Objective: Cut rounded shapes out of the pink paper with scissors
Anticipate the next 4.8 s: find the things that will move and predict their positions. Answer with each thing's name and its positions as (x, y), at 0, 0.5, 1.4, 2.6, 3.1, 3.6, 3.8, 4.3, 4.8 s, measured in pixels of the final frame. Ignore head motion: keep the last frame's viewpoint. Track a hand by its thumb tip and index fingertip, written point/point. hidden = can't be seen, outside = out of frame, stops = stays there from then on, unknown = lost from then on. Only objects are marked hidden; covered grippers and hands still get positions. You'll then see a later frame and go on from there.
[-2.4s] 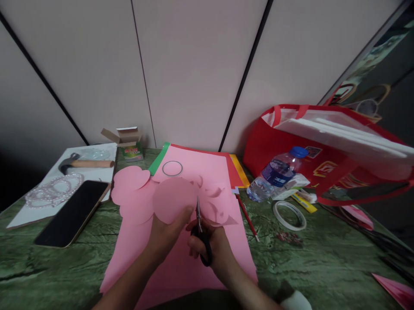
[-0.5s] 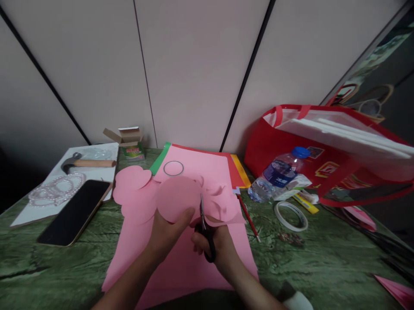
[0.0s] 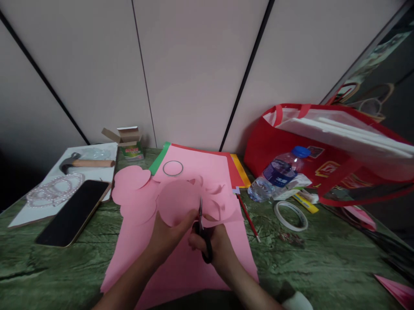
right hand: (188, 239)/(192, 226) (187, 236)/(195, 222) (185, 231)/(192, 219) (188, 234)/(195, 219) stops

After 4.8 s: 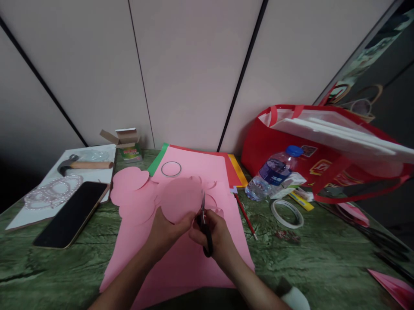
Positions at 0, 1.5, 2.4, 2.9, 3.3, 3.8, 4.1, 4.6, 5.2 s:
black-handled scissors: (204, 223) (206, 221) (232, 211) (235, 211) (224, 212) (221, 210) (222, 211) (205, 220) (205, 221)
pink paper circle: (181, 200) (180, 199) (206, 201) (211, 196) (196, 206) (192, 202) (189, 205) (180, 199) (183, 202)
left hand: (193, 213)/(192, 204) (192, 210)/(194, 217) (195, 212)/(198, 207) (187, 222)/(198, 207) (179, 194)/(187, 191) (194, 208)/(194, 211) (193, 207)/(196, 224) (188, 201)/(188, 219) (192, 207)/(189, 225)
right hand: (185, 233)/(197, 224) (191, 225)/(195, 221) (219, 205)/(221, 202) (224, 203)/(226, 200) (210, 207)/(215, 203) (207, 209)/(214, 200) (206, 209)/(211, 202) (191, 228)/(194, 224) (190, 229)/(195, 225)

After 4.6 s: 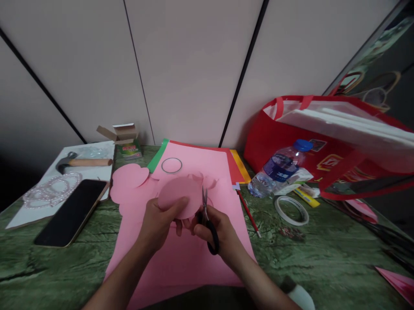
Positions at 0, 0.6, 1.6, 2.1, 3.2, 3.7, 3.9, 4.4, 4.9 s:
black-handled scissors: (206, 220) (206, 220) (204, 222) (229, 205) (234, 204) stops
pink paper sheet with round cutouts: (189, 236) (189, 236) (189, 236) (189, 236) (188, 210) (191, 188) (195, 186) (194, 186) (196, 190)
left hand: (189, 200)/(189, 218) (193, 205)/(190, 225) (187, 207)/(179, 220) (176, 239)/(178, 217) (168, 189)/(172, 183) (154, 179)/(173, 183) (160, 185)/(189, 197) (191, 210)/(193, 198) (188, 200)/(184, 181)
right hand: (193, 228)/(196, 223) (191, 228)/(197, 224) (189, 230)/(193, 228) (218, 198)/(221, 193) (224, 197)/(227, 193) (230, 196)/(224, 193) (231, 195)/(230, 188) (230, 195)/(226, 188) (222, 198)/(229, 190)

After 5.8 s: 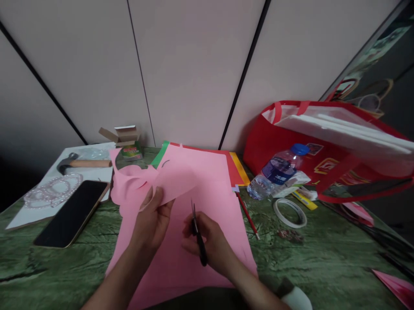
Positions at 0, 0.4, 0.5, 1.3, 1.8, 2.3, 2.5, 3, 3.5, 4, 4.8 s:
black-handled scissors: (197, 232) (207, 223) (208, 222) (213, 217) (217, 216) stops
pink paper sheet with round cutouts: (162, 181) (168, 193) (170, 192) (175, 189) (178, 189) stops
left hand: (162, 187)/(162, 175) (185, 202)/(185, 200) (188, 204)/(187, 206) (196, 209)/(181, 219) (199, 212)/(184, 220) (200, 212)/(183, 221) (200, 212)/(183, 221) (201, 213)/(185, 222) (200, 212)/(182, 219) (199, 211)/(182, 218) (197, 209)/(183, 206)
right hand: (182, 243)/(187, 223) (192, 229)/(193, 215) (192, 228)/(194, 215) (199, 217)/(204, 215) (201, 217)/(211, 214) (202, 216)/(212, 214) stops

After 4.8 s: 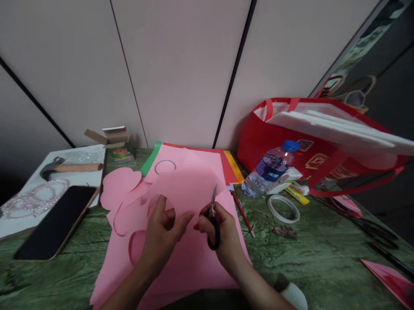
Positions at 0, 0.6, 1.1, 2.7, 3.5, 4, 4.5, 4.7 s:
black-handled scissors: (212, 217) (212, 217) (212, 218) (203, 230) stops
left hand: (190, 211)/(176, 210) (189, 211)/(175, 195) (187, 210)/(174, 194) unknown
right hand: (198, 218)/(205, 216) (199, 218)/(204, 215) (198, 220)/(204, 217) (187, 232)/(192, 226) (187, 232)/(192, 228) (188, 231)/(193, 230) stops

